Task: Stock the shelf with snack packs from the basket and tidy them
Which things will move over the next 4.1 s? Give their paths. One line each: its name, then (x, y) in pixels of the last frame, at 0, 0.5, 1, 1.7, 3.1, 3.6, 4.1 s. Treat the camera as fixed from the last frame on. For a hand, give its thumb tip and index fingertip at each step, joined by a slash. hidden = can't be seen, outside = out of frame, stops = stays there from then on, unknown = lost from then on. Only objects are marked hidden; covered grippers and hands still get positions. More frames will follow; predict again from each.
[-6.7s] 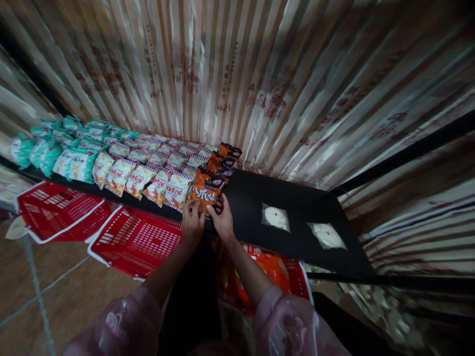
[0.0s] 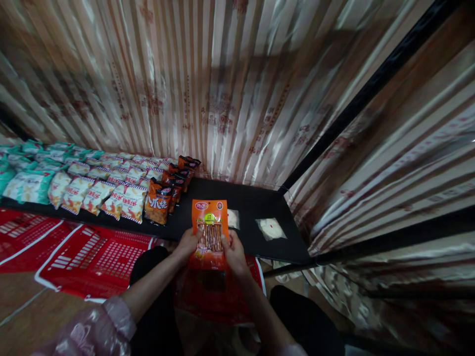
flat orange spicy stick pack: (209, 234) (212, 215) (223, 210) (211, 187) (208, 180) stops
white rice cracker in clear wrapper: (232, 219) (232, 219) (252, 218) stops
left hand: (205, 228)/(207, 232) (208, 212)/(209, 210) (211, 209)/(214, 207) (202, 188)/(203, 185) (208, 190)/(205, 182) stops
right hand: (222, 235)/(222, 238) (223, 215)/(222, 217) (232, 211)/(232, 215) (219, 190)/(218, 188) (215, 184)/(215, 183) (215, 185)/(218, 181) (215, 189)/(216, 185)

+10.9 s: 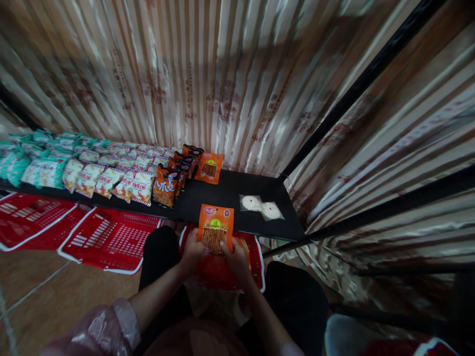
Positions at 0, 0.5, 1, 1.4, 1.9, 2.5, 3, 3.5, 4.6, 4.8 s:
flat orange spicy stick pack: (215, 233) (214, 223) (210, 208) (209, 200) (207, 190) (209, 181) (209, 176) (210, 173) stops
right hand: (223, 242)/(221, 241) (223, 224)/(223, 219) (221, 213)/(223, 204) (219, 206)/(217, 201) (217, 195)/(215, 192) (216, 186)/(214, 183) (217, 180)/(214, 178) stops

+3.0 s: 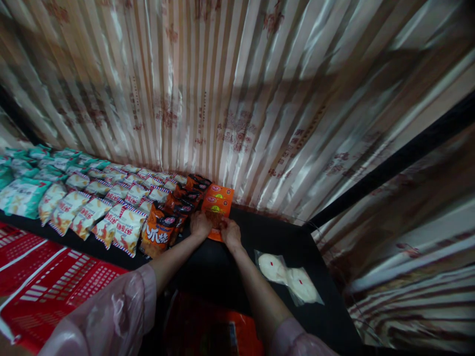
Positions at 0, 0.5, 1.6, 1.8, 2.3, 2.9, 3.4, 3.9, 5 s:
flat orange spicy stick pack: (214, 219) (215, 213) (217, 210) stops
left hand: (205, 220)/(206, 217) (209, 218)/(208, 212) (211, 217)/(207, 208) (213, 218)/(206, 207) (215, 223)/(212, 207) (213, 222)/(212, 209) (217, 224)/(217, 211) (218, 243)/(222, 233) (215, 276)/(218, 265)
right hand: (223, 225)/(220, 220) (223, 221)/(222, 217) (224, 220)/(222, 215) (224, 219)/(222, 214) (223, 219)/(222, 214) (224, 220)/(224, 214) (225, 223)/(225, 218) (226, 244)/(222, 236) (223, 273)/(219, 263)

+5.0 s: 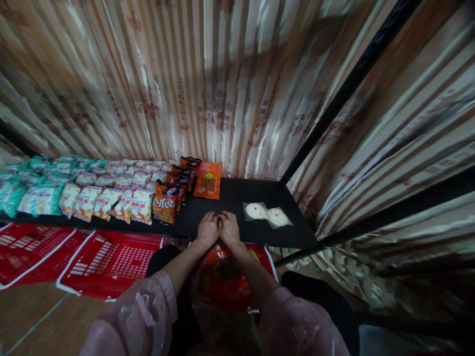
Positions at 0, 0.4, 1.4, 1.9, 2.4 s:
left hand: (216, 224)/(218, 218) (218, 233)/(220, 225) (218, 271)/(222, 259) (214, 281)/(216, 266) (203, 268)/(200, 259)
right hand: (222, 221)/(218, 217) (223, 229)/(220, 224) (223, 263)/(219, 254) (224, 266)/(220, 255) (230, 266)/(225, 253)

